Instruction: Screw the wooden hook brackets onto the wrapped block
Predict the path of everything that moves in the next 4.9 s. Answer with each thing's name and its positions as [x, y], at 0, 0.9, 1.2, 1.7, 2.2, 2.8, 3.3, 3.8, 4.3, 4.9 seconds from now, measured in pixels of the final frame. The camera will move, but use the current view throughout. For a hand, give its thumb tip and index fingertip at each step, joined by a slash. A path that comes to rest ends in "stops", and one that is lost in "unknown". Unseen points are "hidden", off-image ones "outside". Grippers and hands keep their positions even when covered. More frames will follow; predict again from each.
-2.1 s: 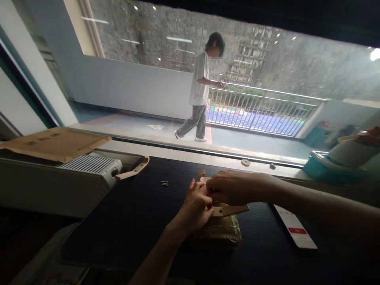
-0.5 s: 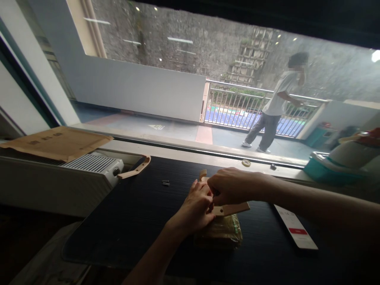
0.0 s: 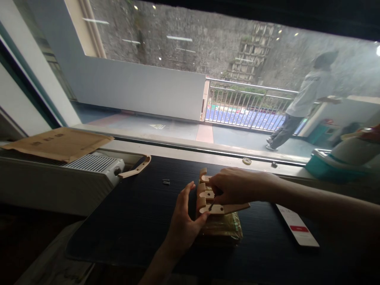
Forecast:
small black screwdriver: [214, 191] [217, 194] [220, 195] [217, 198] [219, 197] [212, 192] [213, 188] [215, 185] stops
plastic-wrapped block with wooden hooks: [221, 224] [221, 224] [225, 225] [226, 225] [220, 222] [219, 215] [224, 217] stops
wooden hook bracket: [224, 209] [228, 209] [230, 210] [230, 212] [228, 213] [228, 213] [215, 221] [215, 221] [219, 222] [219, 220]
left hand: [204, 211]/[193, 184] [208, 212]/[209, 207] [211, 211]/[212, 207] [210, 210]/[212, 207] [248, 263]/[254, 248] [210, 267]/[218, 263] [209, 203]/[212, 201] [209, 201]/[212, 200] [208, 202]/[209, 203] [211, 201]/[213, 201]
right hand: [215, 202]/[221, 198] [216, 202]/[224, 198] [221, 204]/[224, 200] [222, 202]/[222, 202] [218, 202]/[221, 200] [220, 194]/[216, 195] [219, 193]/[217, 194] stops

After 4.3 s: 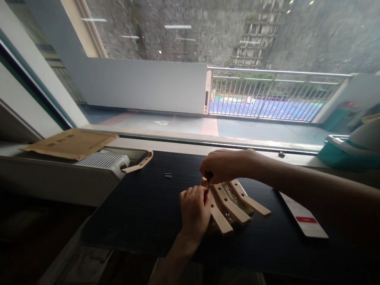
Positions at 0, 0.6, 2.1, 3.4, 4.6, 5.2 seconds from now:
right hand: [215, 183]/[213, 183] [217, 183]/[215, 184] [212, 181]/[217, 182] [211, 177]/[214, 178] stops

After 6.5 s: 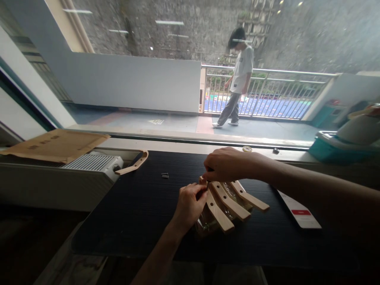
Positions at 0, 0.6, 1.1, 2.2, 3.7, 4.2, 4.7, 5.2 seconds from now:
small black screwdriver: [208, 172] [225, 164] [221, 173] [215, 173] [212, 171] stops
left hand: [206, 193]/[210, 190] [198, 194]/[197, 176] [198, 198]/[198, 186] [206, 192]/[208, 191] stops
right hand: [207, 177]/[216, 178] [223, 172]/[224, 173] [220, 180]/[219, 183] [217, 181]/[216, 183] [215, 175]/[210, 177] [215, 175]/[210, 175] [215, 176]/[212, 176] [213, 176]/[215, 176]

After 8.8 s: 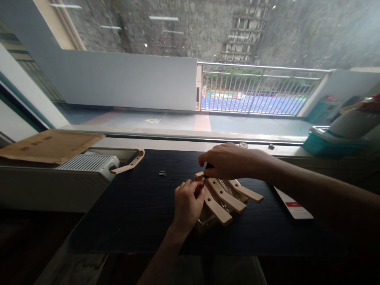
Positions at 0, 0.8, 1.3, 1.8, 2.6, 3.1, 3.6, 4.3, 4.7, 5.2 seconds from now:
small black screwdriver: [208, 169] [206, 172] [225, 159] [241, 176] [211, 170] [218, 155] [216, 160] [218, 160] [213, 159] [213, 157]
plastic-wrapped block with wooden hooks: [220, 203] [220, 203] [220, 203] [220, 201] [220, 204] [222, 191] stops
wooden hook bracket: [213, 204] [213, 204] [214, 205] [212, 203] [214, 206] [212, 193] stops
left hand: [202, 187]/[204, 187] [202, 188]/[204, 187] [199, 190]/[204, 186] [202, 189]/[204, 188] [202, 189]/[203, 188] [209, 179]/[210, 179] stops
right hand: [209, 171]/[205, 171] [213, 173]/[210, 177] [224, 157]/[225, 161] [242, 177]/[238, 176] [208, 172]/[210, 174] [216, 157]/[215, 157] [214, 159]/[215, 162] [217, 160]/[217, 163] [213, 162]/[208, 152] [215, 157]/[207, 145]

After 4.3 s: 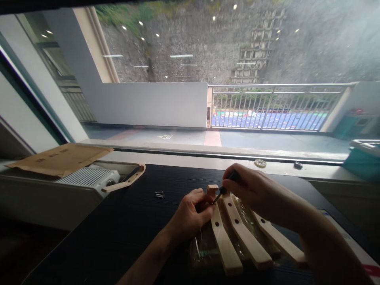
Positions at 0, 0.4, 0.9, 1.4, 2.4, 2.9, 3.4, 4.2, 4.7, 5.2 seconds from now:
small black screwdriver: [227, 183] [221, 180] [220, 178] [221, 177] [222, 177] [224, 179] [224, 177] [221, 179] stops
left hand: [215, 206]/[215, 210] [215, 206]/[216, 211] [215, 207]/[217, 211] [216, 206]/[217, 211] [216, 206]/[218, 210] [215, 206]/[218, 209] [216, 206]/[218, 209] [216, 207]/[219, 209] [212, 233]/[220, 205] [214, 221]/[221, 204]
right hand: [226, 183]/[227, 186] [221, 186]/[214, 169] [223, 178]/[213, 160] [224, 177]/[215, 160] [223, 177]/[215, 162] [222, 178]/[217, 165] [224, 175]/[218, 162] [222, 178]/[215, 165] stops

